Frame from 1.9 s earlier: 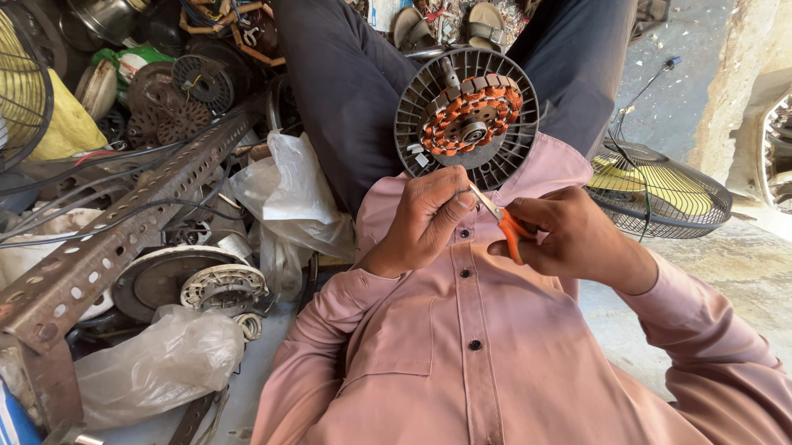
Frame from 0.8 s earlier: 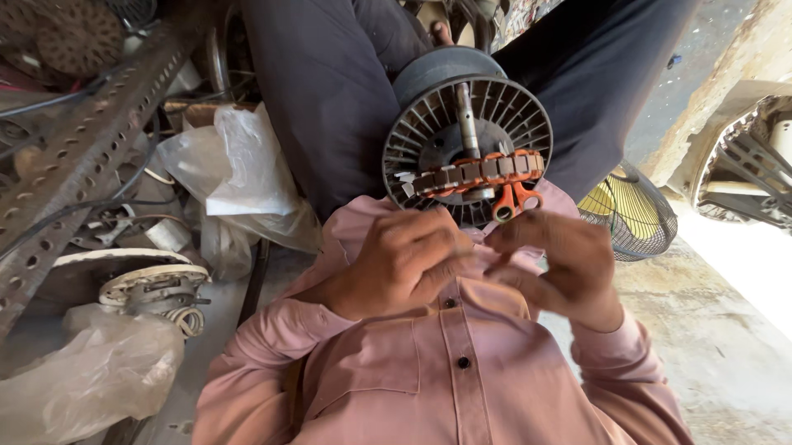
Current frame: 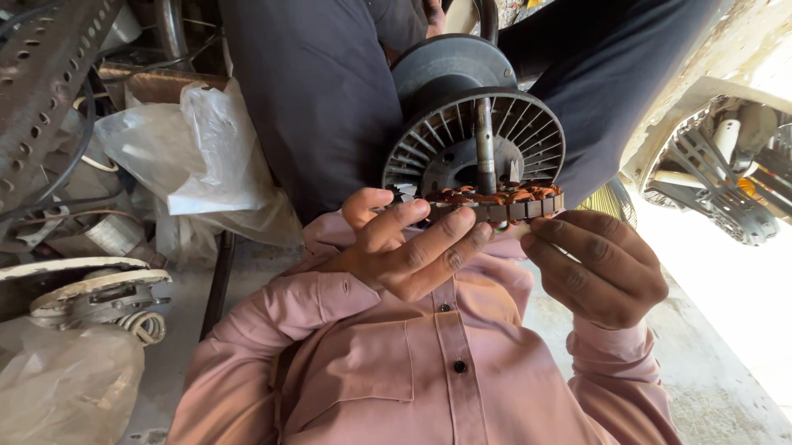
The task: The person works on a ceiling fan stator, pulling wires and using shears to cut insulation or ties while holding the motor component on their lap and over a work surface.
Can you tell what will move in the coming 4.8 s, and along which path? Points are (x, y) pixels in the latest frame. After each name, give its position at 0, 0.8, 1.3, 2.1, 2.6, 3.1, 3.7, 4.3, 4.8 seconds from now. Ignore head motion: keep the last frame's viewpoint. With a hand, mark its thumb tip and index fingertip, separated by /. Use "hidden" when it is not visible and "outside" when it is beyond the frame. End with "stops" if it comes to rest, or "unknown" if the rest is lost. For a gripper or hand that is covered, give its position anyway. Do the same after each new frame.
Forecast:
copper-wound fan stator with shaft: (491, 205) (489, 203) (490, 206) (490, 206) (475, 212) (471, 209) (495, 204) (510, 187) (510, 187)
small white insulation piece: hidden (511, 231) (515, 231) (500, 231) (490, 232) (467, 229) hidden hidden hidden
small white insulation piece: hidden hidden hidden hidden hidden hidden hidden (415, 188) (477, 286)
left hand: (469, 236)/(486, 232) (487, 246)/(500, 231) (486, 248)/(500, 232) (475, 242)/(499, 231) (487, 243)/(463, 154) (492, 248)/(463, 174) (529, 233)/(531, 156) (418, 208)/(425, 201) (475, 290)/(460, 284)
right hand: (526, 227)/(531, 229) (514, 223)/(521, 227) (519, 222)/(529, 230) (511, 223)/(513, 224) (499, 241)/(521, 222) (505, 233)/(534, 236) (547, 220)/(591, 212) (554, 243)/(571, 245) (465, 290)/(477, 279)

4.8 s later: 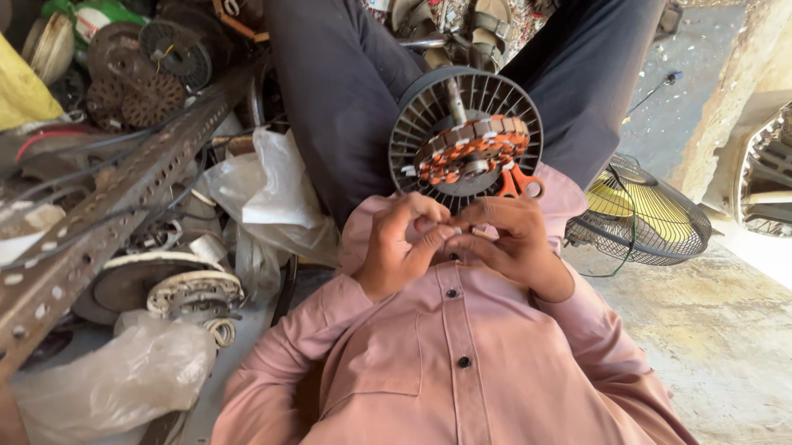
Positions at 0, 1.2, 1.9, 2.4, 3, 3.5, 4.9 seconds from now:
copper-wound fan stator with shaft: (471, 147) (466, 153) (464, 156) (457, 147) (446, 147) (433, 124) (466, 138)
small white insulation piece: (457, 230) hidden (478, 157) (470, 152) (460, 160) (450, 137) hidden
left hand: (453, 232)/(438, 226) (467, 177)/(470, 164) (469, 179)/(473, 169) (462, 173)/(461, 150) (462, 184)/(423, 106) (453, 150)/(407, 91) (402, 166)/(395, 161)
right hand: (451, 239)/(456, 224) (505, 149)/(499, 146) (487, 153)/(488, 149) (472, 154)/(472, 144) (476, 170)/(486, 154) (463, 165)/(482, 157) (530, 187)/(535, 180)

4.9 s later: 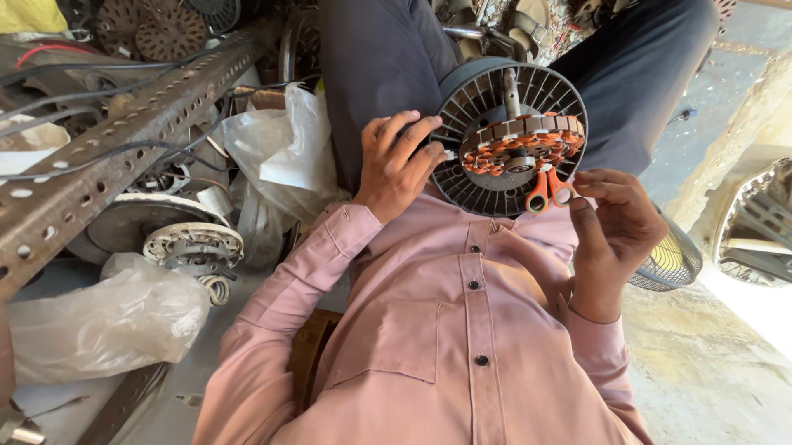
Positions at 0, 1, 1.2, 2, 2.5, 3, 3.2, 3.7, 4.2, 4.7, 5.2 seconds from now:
copper-wound fan stator with shaft: (521, 141) (521, 141) (521, 141) (523, 150) (518, 150) (518, 147) (518, 139) (508, 140) (497, 118) (509, 144) (522, 130)
small white insulation piece: (449, 155) (464, 170) (490, 211) (555, 155) (546, 152) (538, 145) (534, 147) (524, 153) (514, 131) hidden hidden
left hand: (442, 155)/(437, 148) (457, 171)/(454, 165) (484, 207)/(475, 195) (533, 160)/(543, 136) (514, 182)/(522, 168) (518, 175)/(525, 163) (518, 166)/(528, 150) (517, 164)/(514, 88) (508, 144)/(506, 98) (470, 158)/(470, 135) (448, 151)/(443, 141)
right hand: (577, 198)/(585, 191) (488, 189)/(494, 186) (492, 214)/(499, 205) (566, 153)/(570, 153) (549, 163)/(557, 150) (540, 151)/(548, 139) (536, 145)/(544, 134) (538, 171)/(552, 153) (526, 147)/(563, 139) (519, 160)/(539, 122) (584, 185)/(602, 176)

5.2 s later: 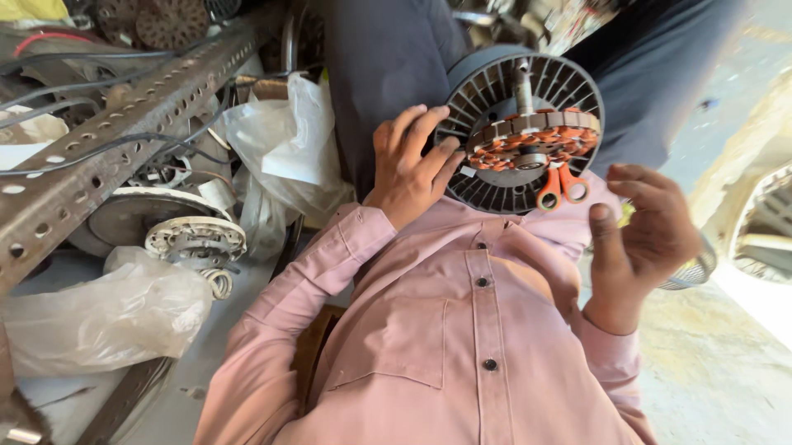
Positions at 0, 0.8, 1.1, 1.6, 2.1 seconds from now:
small white insulation piece: (467, 171) (509, 219) (527, 241) (552, 162) (542, 159)
left hand: (456, 157)/(451, 146) (503, 237)/(503, 219) (531, 245)/(533, 224) (520, 162)/(532, 150) (520, 173)/(532, 155)
right hand: (596, 199)/(615, 190) (508, 251)/(511, 235) (539, 242)/(551, 237) (566, 153)/(573, 145) (553, 158)/(561, 136)

